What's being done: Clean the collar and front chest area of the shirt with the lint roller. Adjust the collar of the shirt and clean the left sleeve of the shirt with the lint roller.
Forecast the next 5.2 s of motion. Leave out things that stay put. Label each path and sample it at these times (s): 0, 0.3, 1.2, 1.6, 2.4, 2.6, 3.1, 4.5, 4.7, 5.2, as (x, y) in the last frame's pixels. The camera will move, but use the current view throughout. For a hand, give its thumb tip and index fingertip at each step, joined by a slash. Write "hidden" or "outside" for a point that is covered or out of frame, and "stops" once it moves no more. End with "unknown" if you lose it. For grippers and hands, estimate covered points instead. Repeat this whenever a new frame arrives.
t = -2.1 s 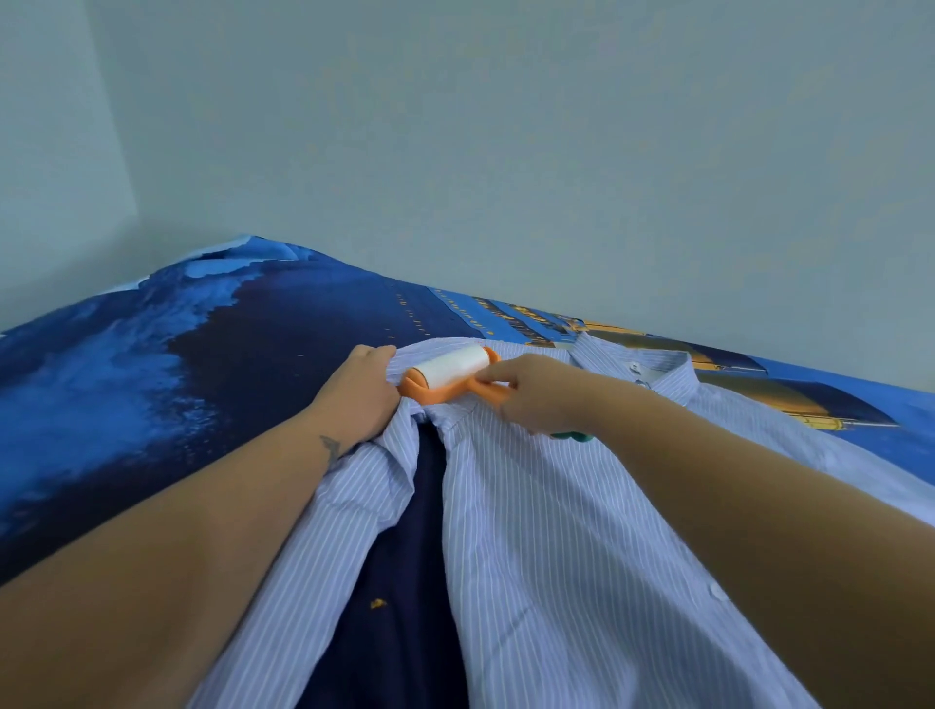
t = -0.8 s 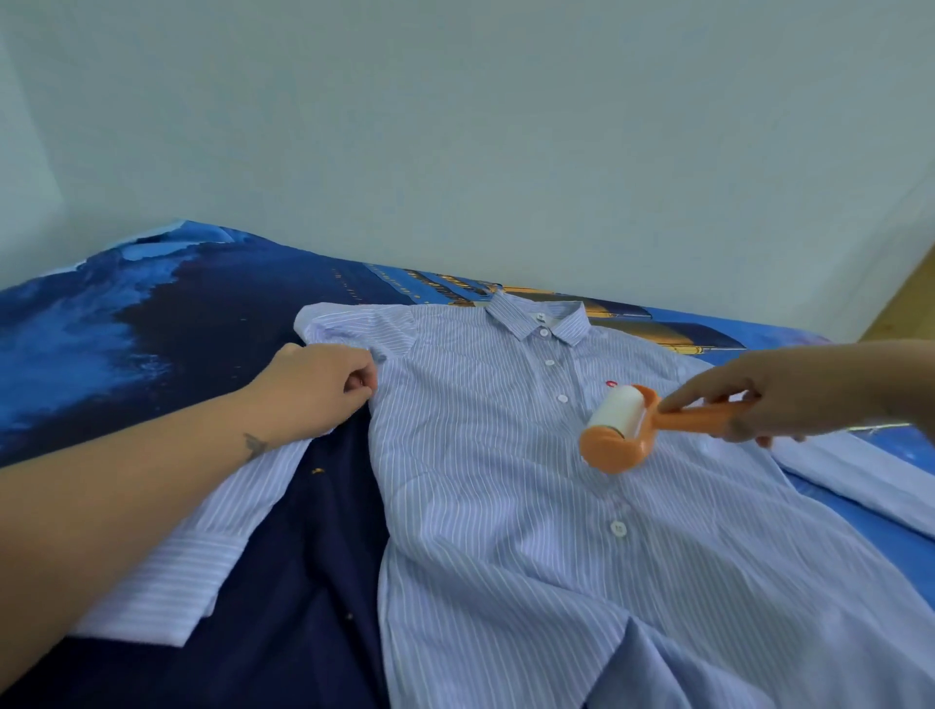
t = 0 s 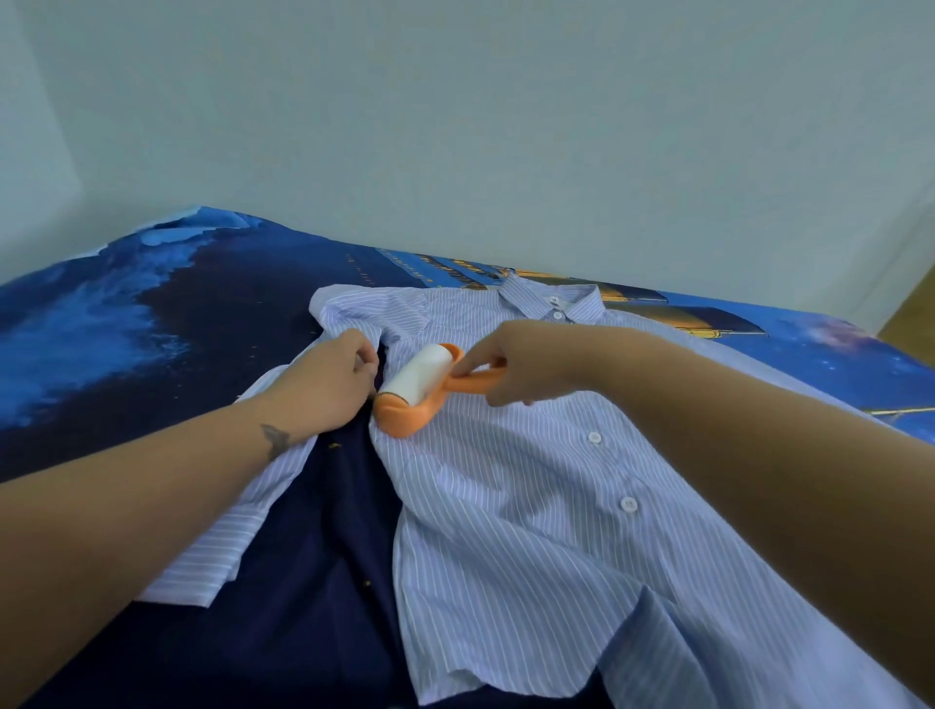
orange lint roller: (434, 386) (453, 394) (652, 453) (607, 501) hidden hidden hidden (586, 468) stops
blue striped shirt: (584, 471) (584, 471) (584, 471) (584, 471) (544, 425) (546, 426) (548, 428) (541, 426) (536, 434) (536, 434)
left hand: (366, 362)/(372, 367) (383, 379)/(383, 383) (381, 383)/(389, 384) (407, 339)/(419, 346) (445, 278)/(444, 283) (452, 287)/(452, 300) (476, 275)/(477, 277) (468, 275)/(467, 296) (457, 275)/(454, 278) (417, 310)/(429, 309)
right hand: (490, 391)/(445, 376) (510, 404)/(465, 390) (767, 498)/(704, 465) (726, 526)/(675, 486) (647, 313)/(636, 317) (627, 311)/(628, 306) (615, 296)/(612, 299) (609, 308)/(610, 307) (623, 311)/(622, 308) (651, 426)/(653, 419)

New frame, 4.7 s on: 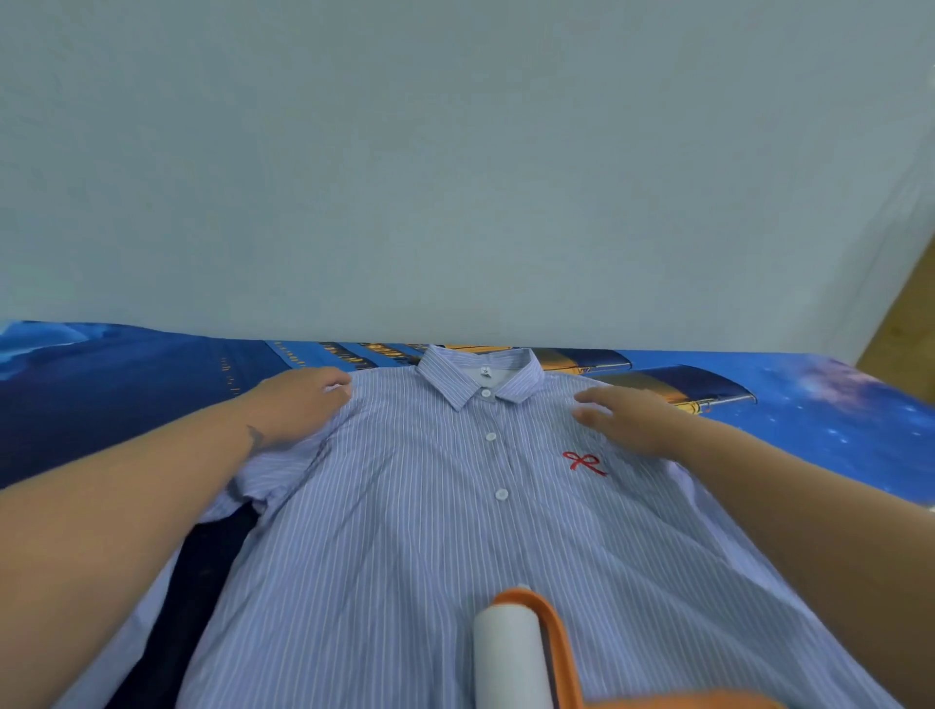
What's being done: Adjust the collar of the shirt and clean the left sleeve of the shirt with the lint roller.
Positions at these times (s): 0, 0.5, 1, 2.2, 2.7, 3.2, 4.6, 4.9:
orange lint roller: (549, 672) (549, 672) (564, 616) (585, 572) (551, 597) (538, 591) (546, 547) (590, 527)
blue striped shirt: (497, 548) (497, 548) (497, 548) (525, 617) (530, 678) (536, 703) outside outside
left hand: (349, 383)/(352, 382) (268, 466)/(296, 454) (242, 558)/(207, 603) unknown
right hand: (573, 406)/(573, 395) (622, 700)/(625, 673) outside outside outside outside outside outside

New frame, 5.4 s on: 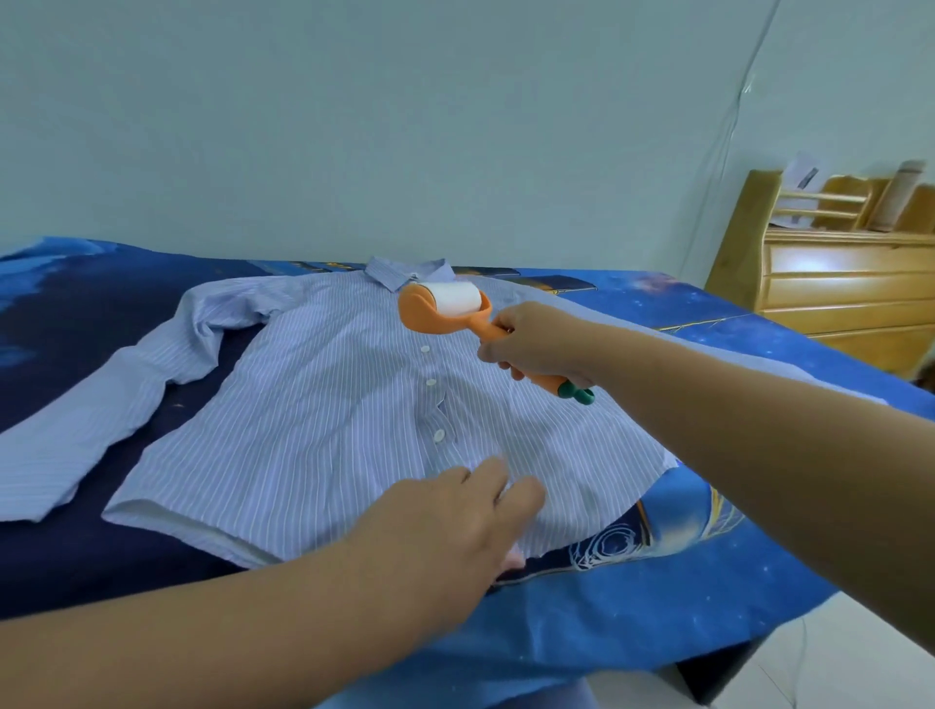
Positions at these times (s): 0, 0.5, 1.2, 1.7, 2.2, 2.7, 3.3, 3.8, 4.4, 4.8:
orange lint roller: (463, 314) (450, 317) (422, 352) (311, 377) (410, 389) (437, 366) (226, 448) (416, 452) (538, 384) (382, 349)
left hand: (506, 581)/(505, 509) (460, 564)/(481, 544) (260, 359)/(253, 372) (238, 359)/(216, 368) (222, 374)/(218, 366) (173, 407)/(199, 375) (183, 416)/(175, 409) (184, 418)/(187, 412) (162, 403)/(189, 393) (204, 368)/(208, 355)
right hand: (479, 350)/(488, 355) (468, 352)/(475, 357) (448, 361)/(442, 350) (343, 379)/(337, 366) (440, 389)/(433, 382) (477, 362)/(452, 356) (279, 439)/(255, 426) (464, 454)/(428, 439) (586, 384)/(547, 371) (432, 349)/(405, 344)

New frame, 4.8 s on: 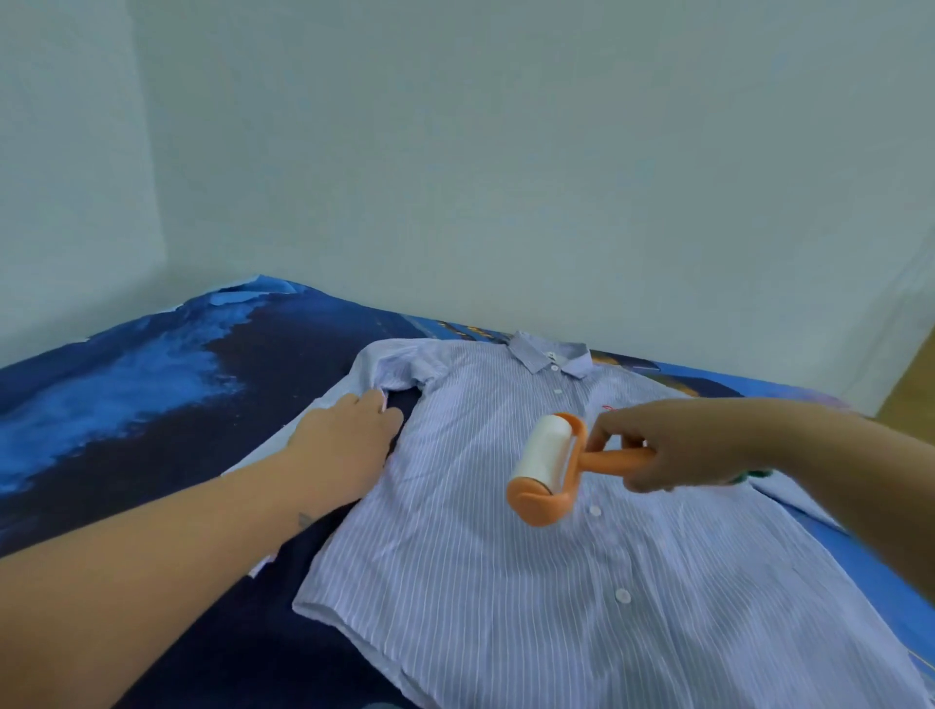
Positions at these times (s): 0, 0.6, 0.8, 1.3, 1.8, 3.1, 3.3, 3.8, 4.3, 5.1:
orange lint roller: (562, 465) (473, 371) (469, 345) (420, 324) (430, 325) (477, 350) (461, 358) (351, 363) (465, 353) (367, 335)
blue striped shirt: (577, 512) (546, 448) (530, 447) (511, 459) (497, 458) (479, 399) (479, 399) (479, 399) (491, 397) (493, 421)
left hand: (385, 437)/(387, 423) (335, 396)/(316, 406) (322, 399)/(303, 419) (281, 397)/(261, 396) (235, 404)/(227, 383) (285, 372)/(277, 376) (281, 351)/(270, 362) (267, 351)/(279, 344) (311, 385)/(333, 387) (253, 359)/(241, 366)
right hand: (619, 480)/(588, 465) (496, 394)/(493, 393) (481, 380)/(485, 380) (422, 356)/(423, 355) (426, 353)/(430, 352) (511, 350)/(495, 350) (494, 349)/(475, 358) (388, 356)/(369, 358) (497, 342)/(478, 348) (404, 329)/(384, 332)

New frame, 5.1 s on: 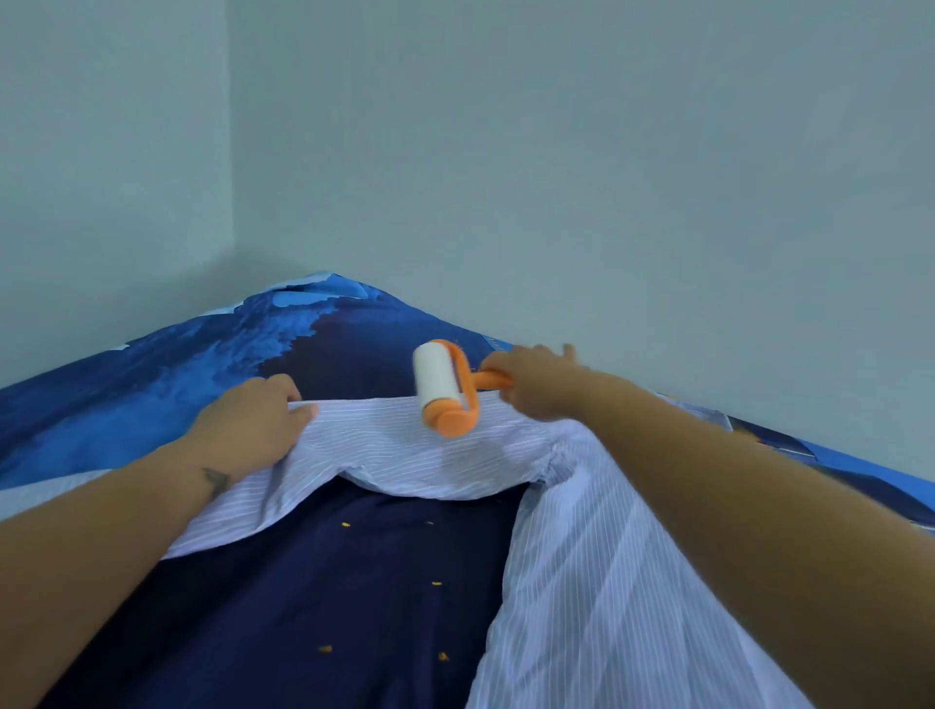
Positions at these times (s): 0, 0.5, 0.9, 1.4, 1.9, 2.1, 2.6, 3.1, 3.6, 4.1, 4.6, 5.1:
orange lint roller: (459, 386) (579, 409) (501, 402) (462, 378) (454, 426) (385, 417) (280, 413) (271, 386) (149, 432) (62, 398) (406, 395) (530, 442)
blue striped shirt: (672, 607) (693, 574) (659, 579) (638, 568) (691, 651) stops
left hand: (313, 403)/(298, 407) (281, 370)/(309, 355) (374, 451)/(362, 455) (270, 457)/(294, 423) (93, 425)/(70, 417) (72, 406)/(51, 413) outside/(30, 386) outside/(43, 415) outside outside (44, 390)/(68, 398) (426, 461)/(423, 459)
right hand: (508, 385)/(481, 384) (631, 407)/(588, 400) (552, 392)/(505, 388) (497, 381)/(477, 371) (489, 421)/(463, 410) (421, 408)/(394, 401) (318, 401)/(289, 392) (307, 370)/(291, 371) (200, 402)/(158, 405) (138, 386)/(111, 377) (448, 405)/(428, 382) (566, 447)/(553, 436)

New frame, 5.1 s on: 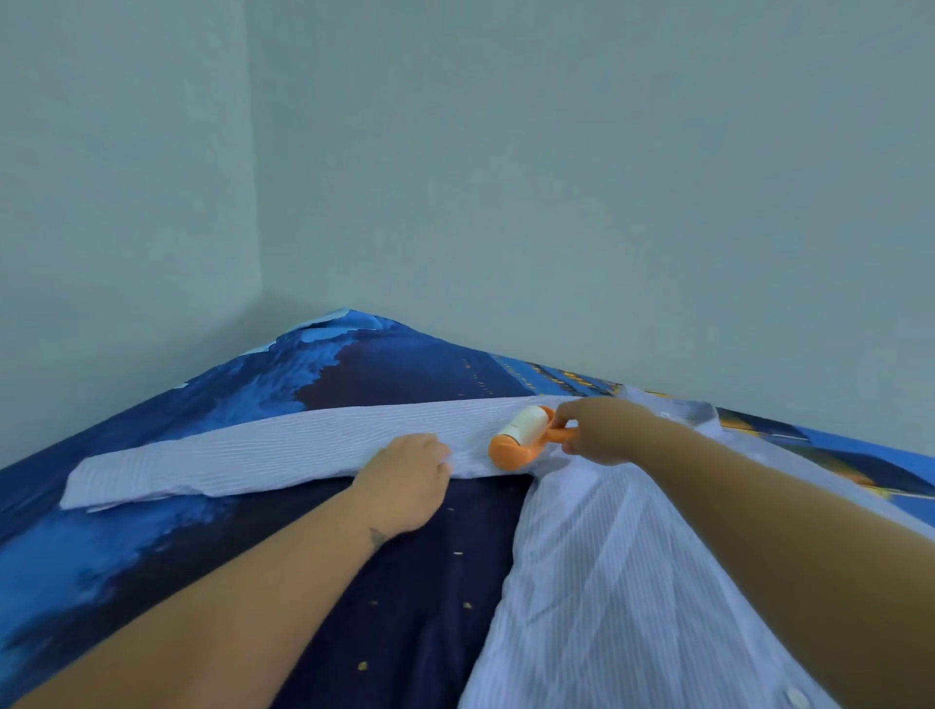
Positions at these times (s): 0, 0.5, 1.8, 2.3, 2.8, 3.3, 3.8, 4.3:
orange lint roller: (532, 437) (590, 408) (636, 425) (597, 467) (633, 504) (663, 522) (735, 557) (851, 661)
left hand: (444, 458)/(441, 459) (442, 468)/(422, 438) (544, 420)/(537, 421) (536, 463)/(538, 457) (523, 449)/(522, 456) (525, 486)/(521, 463) (530, 504)/(511, 475) (527, 566)/(513, 535)
right hand: (562, 439)/(552, 431) (617, 422)/(612, 421) (675, 437)/(655, 427) (632, 490)/(616, 479) (677, 527)/(671, 529) (716, 534)/(684, 514) (817, 583)/(756, 540) outside/(877, 637)

